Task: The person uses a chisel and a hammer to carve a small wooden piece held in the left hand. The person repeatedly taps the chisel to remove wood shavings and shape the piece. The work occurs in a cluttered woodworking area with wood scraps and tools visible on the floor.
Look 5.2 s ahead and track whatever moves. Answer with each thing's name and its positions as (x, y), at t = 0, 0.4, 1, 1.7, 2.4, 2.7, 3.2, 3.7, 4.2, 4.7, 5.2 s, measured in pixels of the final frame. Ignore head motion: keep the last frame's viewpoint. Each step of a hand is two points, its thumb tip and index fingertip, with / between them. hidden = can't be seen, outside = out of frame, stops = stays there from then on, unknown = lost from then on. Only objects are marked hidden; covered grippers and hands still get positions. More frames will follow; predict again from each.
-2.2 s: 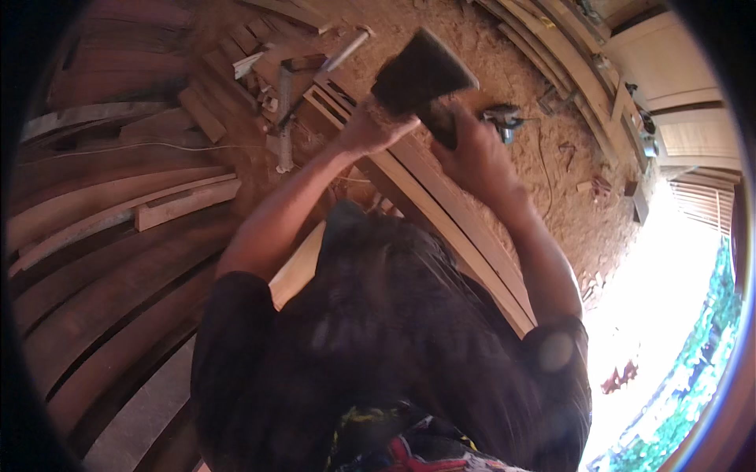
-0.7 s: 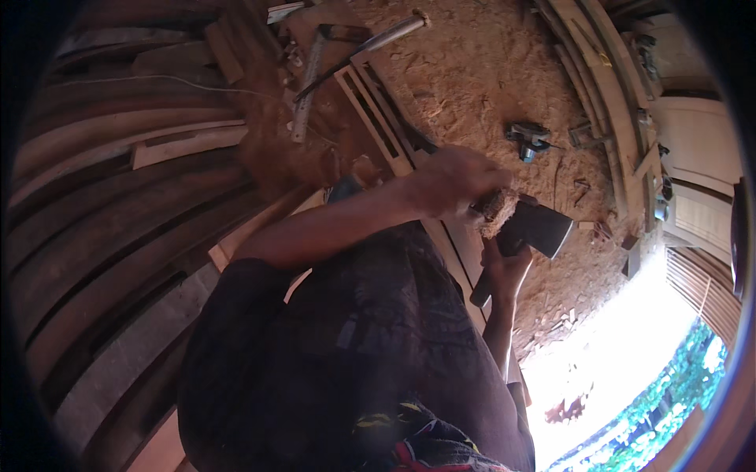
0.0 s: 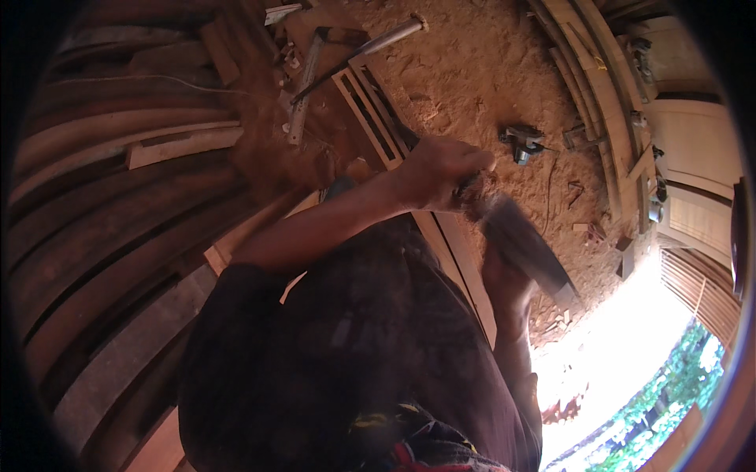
hatchet with dark steel head: (517, 245) (476, 211) (550, 264) (524, 233) (528, 227) (519, 231) (580, 228) (459, 158) (524, 181) (523, 181) (475, 136)
chisel with frayed wooden handle: (455, 179) (422, 170) (462, 187) (455, 180) (425, 83) (431, 97) (431, 111) (401, 135) (411, 90) (425, 101) (395, 116)
left hand: (479, 191)/(481, 169) (456, 190)/(455, 168) (492, 208)/(493, 189) (481, 194)/(476, 175) (480, 85)/(445, 98) (474, 105)/(460, 102) (465, 115)/(457, 119) (441, 143)/(447, 131) (465, 99)/(435, 99) (471, 115)/(442, 109) (449, 119)/(459, 101)
right hand: (497, 230)/(493, 232) (476, 224)/(473, 214) (515, 247)/(519, 251) (502, 225)/(506, 228) (497, 223)/(504, 224) (489, 231)/(494, 232) (529, 208)/(537, 197) (461, 191)/(474, 191) (493, 195)/(500, 197) (492, 197)/(500, 197) (481, 169)/(484, 165)

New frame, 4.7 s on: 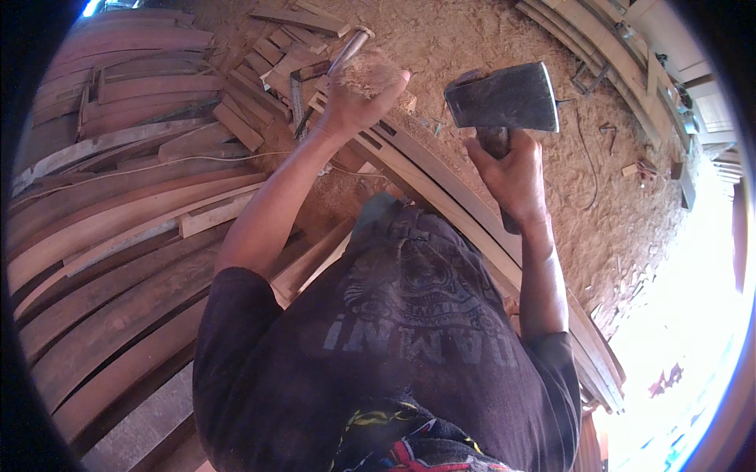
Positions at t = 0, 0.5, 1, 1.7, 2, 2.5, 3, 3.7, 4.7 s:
hatchet with dark steel head: (497, 113) (410, 88) (412, 92) (466, 94) (472, 63) outside (463, 1) (392, 76) (490, 117)
chisel with frayed wooden handle: (367, 85) (351, 108) (352, 118) (344, 83) (355, 79) (365, 84) (371, 102) (380, 115) (364, 90)
left hand: (410, 76)/(387, 85) (398, 90)/(397, 72) (389, 102)/(385, 94) (382, 66)/(371, 83) (391, 67)/(376, 79) (396, 74)/(386, 80) (398, 98)/(398, 91) (404, 96)/(404, 83) (391, 73)/(386, 80)
right hand: (473, 141)/(487, 140) (429, 112)/(436, 109) (413, 124)/(411, 98) (453, 128)/(473, 125) (449, 102)/(472, 102) (425, 16)/outside (399, 80)/(401, 65) (414, 97)/(426, 84) (471, 154)/(494, 132)

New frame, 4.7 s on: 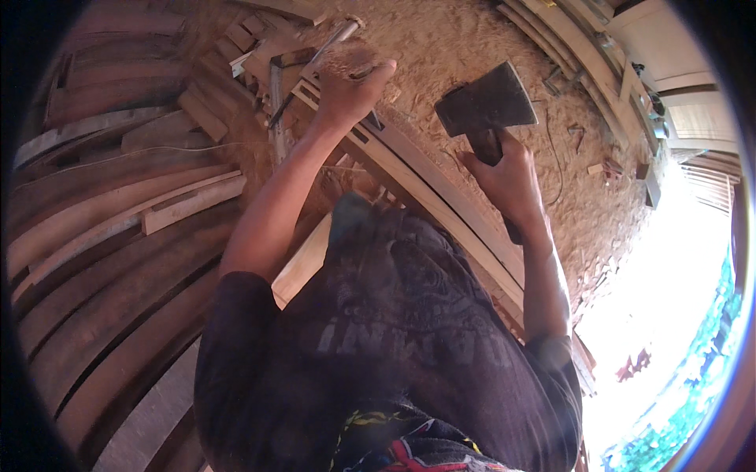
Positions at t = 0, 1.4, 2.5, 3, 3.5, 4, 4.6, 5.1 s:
hatchet with dark steel head: (484, 118) (524, 106) (399, 71) (434, 73) (493, 137) (480, 203) (508, 186) (508, 178)
chisel with frayed wooden handle: (357, 80) (334, 71) (384, 108) (392, 106) (396, 110) (293, 80) (438, 141) (431, 131)
left hand: (388, 66)/(381, 72) (367, 46)/(352, 64) (409, 89)/(402, 74) (419, 100)/(413, 89) (428, 121)/(423, 107) (284, 41)/(288, 57) (466, 155)/(468, 133) (453, 144)/(453, 110)
right hand: (464, 153)/(485, 132) (481, 128)/(497, 124) (433, 97)/(437, 83) (448, 100)/(454, 86) (457, 165)/(479, 154) (453, 219)/(462, 222) (467, 195)/(481, 203) (470, 184)/(483, 189)

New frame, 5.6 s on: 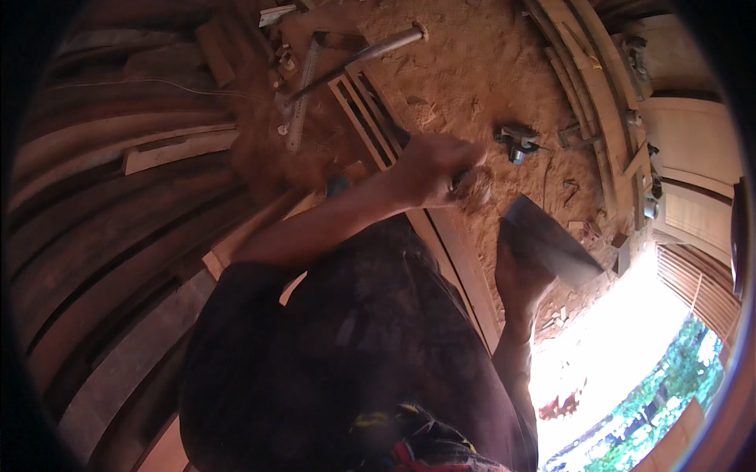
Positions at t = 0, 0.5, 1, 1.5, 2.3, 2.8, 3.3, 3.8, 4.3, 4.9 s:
hatchet with dark steel head: (539, 242) (488, 221) (525, 227) (523, 205) (538, 188) (555, 185) (546, 93) (431, 103) (518, 137) (456, 120)
chisel with frayed wooden handle: (451, 175) (429, 172) (443, 166) (438, 160) (385, 53) (411, 79) (406, 89) (385, 121) (401, 74) (394, 131)
left hand: (476, 183)/(475, 163) (460, 184)/(456, 164) (474, 188)/(476, 164) (464, 175)/(471, 140) (430, 60)/(419, 58) (448, 89)/(439, 87) (438, 99)/(441, 84) (426, 104)/(429, 86) (442, 78)/(431, 69) (435, 120)/(442, 107)
right hand: (502, 224)/(514, 217) (482, 225)/(493, 213) (489, 224)/(501, 218) (501, 197)/(516, 193) (497, 185)/(510, 177) (522, 169)/(528, 168) (485, 130)/(483, 127) (455, 137)/(458, 134) (487, 161)/(500, 164) (472, 148)/(480, 146)

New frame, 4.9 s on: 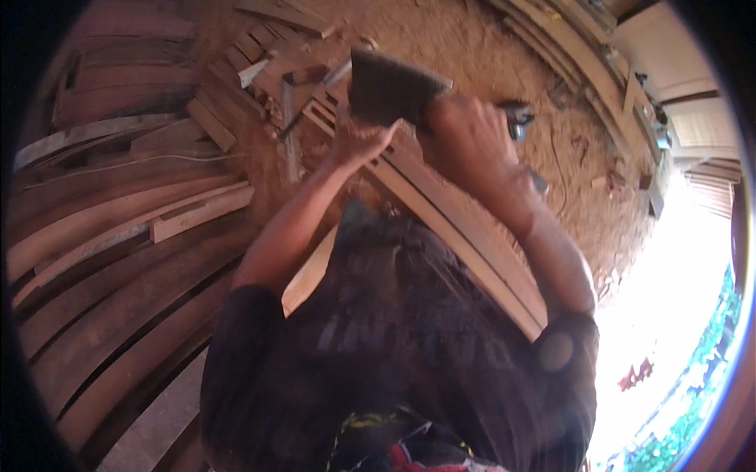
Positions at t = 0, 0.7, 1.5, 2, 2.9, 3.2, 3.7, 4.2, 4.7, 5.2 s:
hatchet with dark steel head: (402, 97) (473, 108) (460, 105) (383, 58) (447, 78) (460, 92) (459, 52) (372, 73) (366, 63) (423, 77)
chisel with frayed wooden handle: (366, 132) (319, 65) (346, 71) (341, 97) (316, 80) (337, 76) (346, 81) (338, 110) (341, 114) (328, 88)
left hand: (398, 110)/(399, 97) (361, 54)/(349, 70) (378, 68)/(371, 68) (378, 83)/(380, 67) (355, 65)/(348, 69) (378, 65)/(366, 75) (384, 76)/(380, 68) (373, 93)/(374, 78) (373, 91)/(374, 85) (358, 80)/(352, 84)
right hand: (423, 114)/(434, 112) (447, 143)/(462, 135) (442, 135)/(458, 130) (410, 92)/(419, 91) (425, 117)/(437, 107) (435, 125)/(454, 125) (422, 94)/(436, 94) (394, 104)/(410, 100) (388, 103)/(401, 93) (394, 119)/(424, 110)

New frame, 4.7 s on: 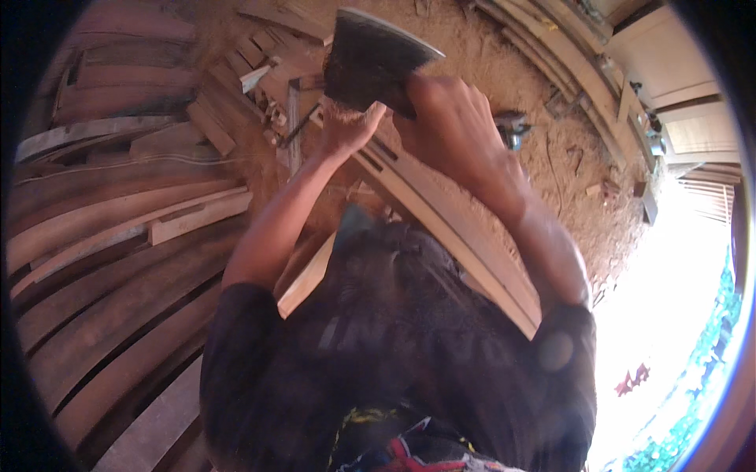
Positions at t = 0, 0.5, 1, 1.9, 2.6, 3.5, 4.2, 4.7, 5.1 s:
hatchet with dark steel head: (380, 71) (433, 87) (386, 81) (380, 88) (495, 172) (427, 67) (489, 77) (500, 130) (480, 141)
chisel with frayed wooden handle: (350, 120) (336, 95) (356, 122) (359, 123) (362, 89) (363, 122) (382, 132) (336, 59) (355, 73)
left hand: (381, 99)/(382, 93) (366, 88)/(360, 92) (382, 98)/(379, 90) (390, 105)/(386, 97) (401, 79)/(388, 93) (386, 115)/(388, 105) (412, 121)/(404, 122) (383, 43)/(366, 64) (396, 67)/(383, 62)
right hand: (401, 111)/(413, 101) (405, 126)/(432, 119) (400, 108)/(413, 97) (400, 118)/(411, 108) (471, 196)/(486, 188) (411, 125)/(420, 111) (439, 130)/(458, 125) (475, 157)/(490, 151) (461, 168)/(475, 164)

